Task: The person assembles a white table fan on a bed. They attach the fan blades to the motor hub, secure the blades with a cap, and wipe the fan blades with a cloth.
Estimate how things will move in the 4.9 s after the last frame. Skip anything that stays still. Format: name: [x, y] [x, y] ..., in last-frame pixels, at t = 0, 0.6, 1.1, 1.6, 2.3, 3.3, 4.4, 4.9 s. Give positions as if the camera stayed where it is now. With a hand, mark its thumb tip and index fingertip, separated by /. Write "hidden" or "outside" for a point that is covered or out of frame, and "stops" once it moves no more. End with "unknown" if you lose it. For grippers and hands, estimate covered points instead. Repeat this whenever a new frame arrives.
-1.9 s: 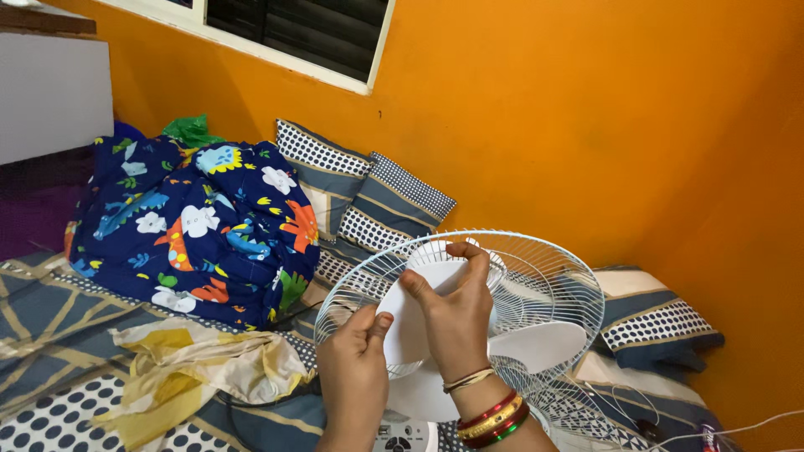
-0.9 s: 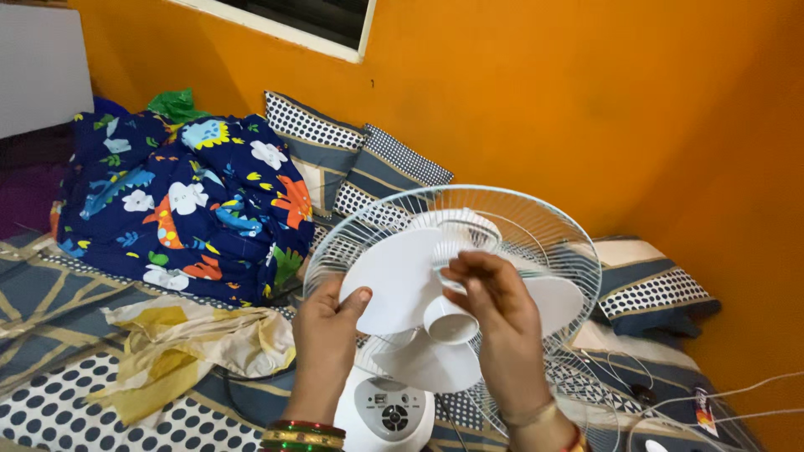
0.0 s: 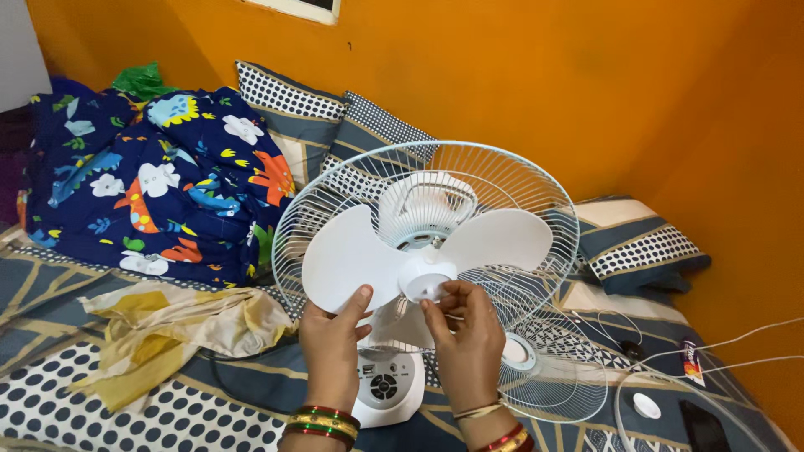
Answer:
small white blade cap: [646, 406] [646, 406] [646, 406] [646, 406] [632, 406] [511, 363] [483, 378] [406, 420]
left hand: [366, 290]/[353, 284] [401, 304]/[403, 302] [397, 295]/[411, 307] [413, 290]/[425, 300] [406, 287]/[413, 305] [411, 292]/[429, 300] [434, 348]/[431, 368] [224, 339]/[226, 339]
right hand: [424, 301]/[445, 289] [429, 295]/[457, 284] [441, 292]/[454, 287] [486, 367]/[493, 352] [620, 420]/[625, 397] [507, 381]/[497, 342] [494, 387]/[478, 355] [408, 440]/[413, 397]

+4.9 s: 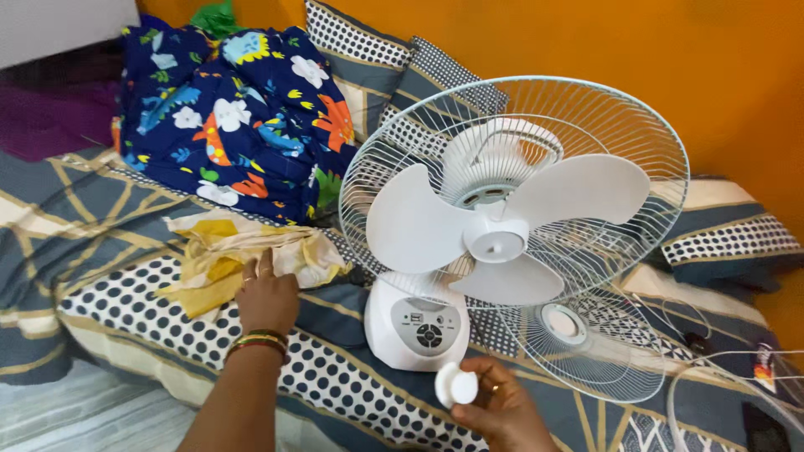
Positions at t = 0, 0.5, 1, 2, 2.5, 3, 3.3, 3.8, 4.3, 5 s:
small white blade cap: [456, 385] [438, 383] [454, 394] [509, 407] [518, 385] [502, 379] [474, 349] [491, 364] [507, 379] [527, 413]
yellow and white cloth: [245, 257] [253, 261] [251, 261] [358, 404] [375, 396] [383, 392] [396, 396] [448, 384] [430, 387] [417, 383]
left hand: [285, 283]/[287, 283] [281, 293]/[285, 289] [263, 286]/[265, 286] [477, 384]/[473, 393] [469, 373]/[455, 362] [465, 362]/[466, 364] [433, 334]/[432, 344] [451, 360]/[446, 362] [480, 383]/[485, 353] [521, 447]/[507, 368]
right hand: [452, 405]/[460, 365] [444, 394]/[444, 369] [456, 395]/[457, 376] [475, 404]/[453, 394] [489, 395]/[477, 376] [500, 413]/[484, 390] [504, 373]/[489, 371] [553, 374]/[527, 352] [479, 401]/[491, 371] [513, 372]/[506, 356]

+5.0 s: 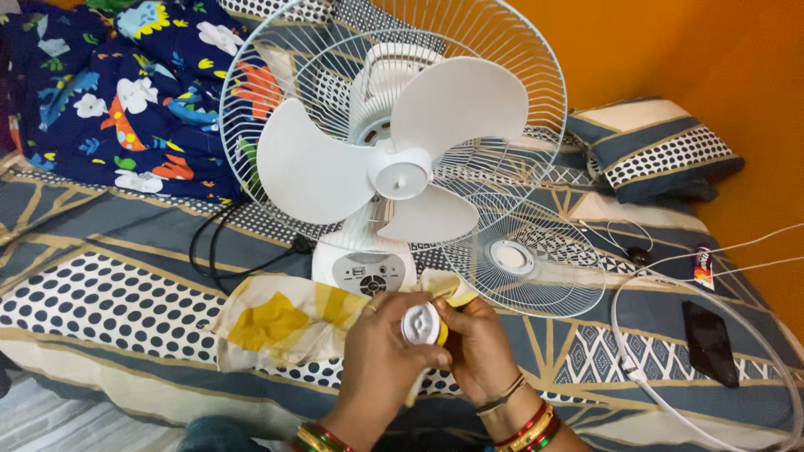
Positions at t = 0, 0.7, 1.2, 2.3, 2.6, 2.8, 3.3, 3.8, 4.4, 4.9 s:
small white blade cap: [421, 324] [401, 296] [409, 307] [394, 306] [385, 310] [393, 309] [390, 311] [396, 310] [400, 306] [391, 296]
yellow and white cloth: [327, 320] [332, 320] [331, 320] [326, 323] [320, 323] [318, 322] [315, 323] [316, 325] [363, 338] [367, 340]
left hand: [446, 363]/[428, 295] [403, 315]/[400, 293] [405, 315]/[405, 324] [398, 310]/[404, 326] [382, 297]/[394, 311] [376, 297]/[388, 308] [385, 294]/[386, 313] [387, 294]/[389, 312] [390, 310]/[384, 308] [397, 316]/[394, 273]
right hand: [439, 298]/[433, 286] [436, 311]/[434, 288] [423, 335]/[419, 315] [399, 333]/[404, 312] [404, 327]/[408, 311] [421, 313]/[420, 301] [400, 330]/[409, 311] [409, 303]/[418, 310] [416, 315]/[411, 290] [422, 315]/[417, 299]

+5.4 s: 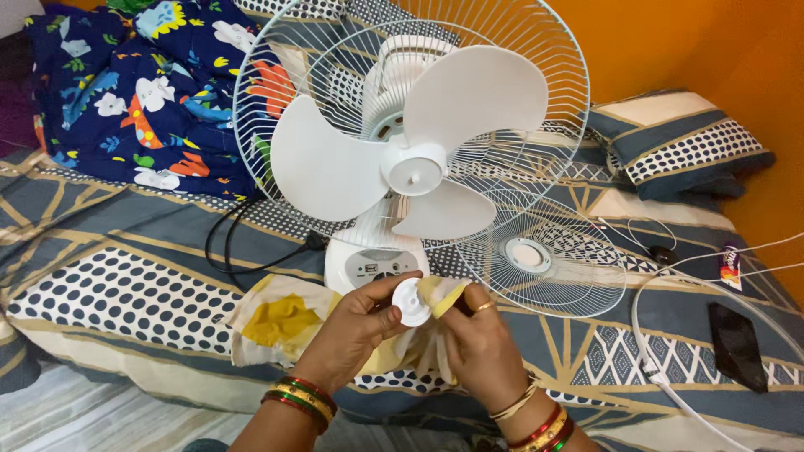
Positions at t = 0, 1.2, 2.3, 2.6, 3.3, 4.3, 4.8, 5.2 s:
small white blade cap: [411, 301] [388, 291] [409, 300] [408, 315] [427, 320] [427, 317] [418, 320] [369, 289]
yellow and white cloth: [327, 320] [362, 337] [379, 345] [353, 333] [338, 322] [330, 326] [330, 330] [373, 338]
left hand: [404, 308]/[419, 277] [386, 290]/[391, 274] [413, 310]/[408, 293] [408, 313]/[414, 309] [433, 341]/[421, 312] [431, 346]/[423, 331] [416, 332]/[406, 322] [366, 295]/[354, 290]
right hand: [444, 321]/[432, 296] [437, 320]/[423, 304] [430, 332]/[420, 299] [430, 337]/[419, 302] [437, 314]/[431, 301] [448, 309]/[430, 298] [443, 315]/[431, 305] [432, 282]/[417, 279]

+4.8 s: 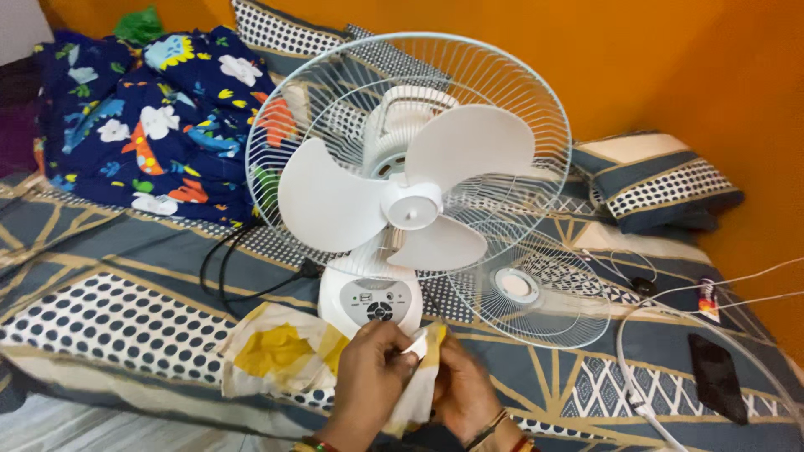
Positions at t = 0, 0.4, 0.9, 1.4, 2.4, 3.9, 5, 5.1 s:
small white blade cap: [416, 347] [370, 316] [355, 324] [355, 328] [354, 327] [350, 325] stops
yellow and white cloth: [327, 355] [368, 365] [379, 363] [377, 364] [373, 368] [382, 364] [364, 365] [365, 367]
left hand: [413, 359]/[404, 348] [367, 322]/[354, 316] [358, 329]/[344, 318] [360, 329]/[347, 319] [355, 328]/[346, 320] [352, 327]/[343, 318] [344, 328]/[336, 319] [345, 329]/[337, 320]
right hand: [438, 342]/[427, 332] [428, 309]/[413, 306] [406, 277]/[396, 282] [405, 281]/[396, 288] [407, 295]/[403, 281] [427, 288]/[416, 286] [379, 273]/[366, 274] [378, 274]/[367, 274]

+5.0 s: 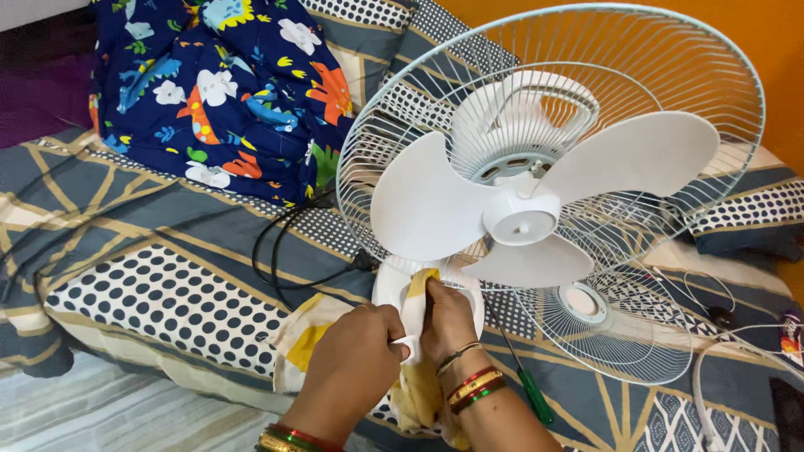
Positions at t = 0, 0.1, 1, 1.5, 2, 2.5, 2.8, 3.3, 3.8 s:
small white blade cap: [407, 348] [407, 350] [402, 345] [419, 336] [446, 334] [459, 342] [462, 346] [537, 278] [518, 251]
yellow and white cloth: [408, 379] [409, 382] [409, 378] [453, 373] [442, 379] [364, 373] stops
left hand: [405, 349]/[395, 338] [405, 350]/[396, 339] [404, 349]/[392, 342] [411, 330]/[405, 322] [442, 328]/[432, 329] [447, 348]/[443, 350] [451, 346]/[445, 346] [404, 303]/[397, 294] [406, 299]/[400, 291]
right hand: [430, 282]/[416, 281] [430, 282]/[416, 281] [433, 282]/[422, 282] [546, 308]/[538, 302] [533, 337]/[544, 330] [453, 384]/[464, 356] [459, 377]/[471, 342] [518, 295]/[548, 275] [501, 271]/[527, 254]

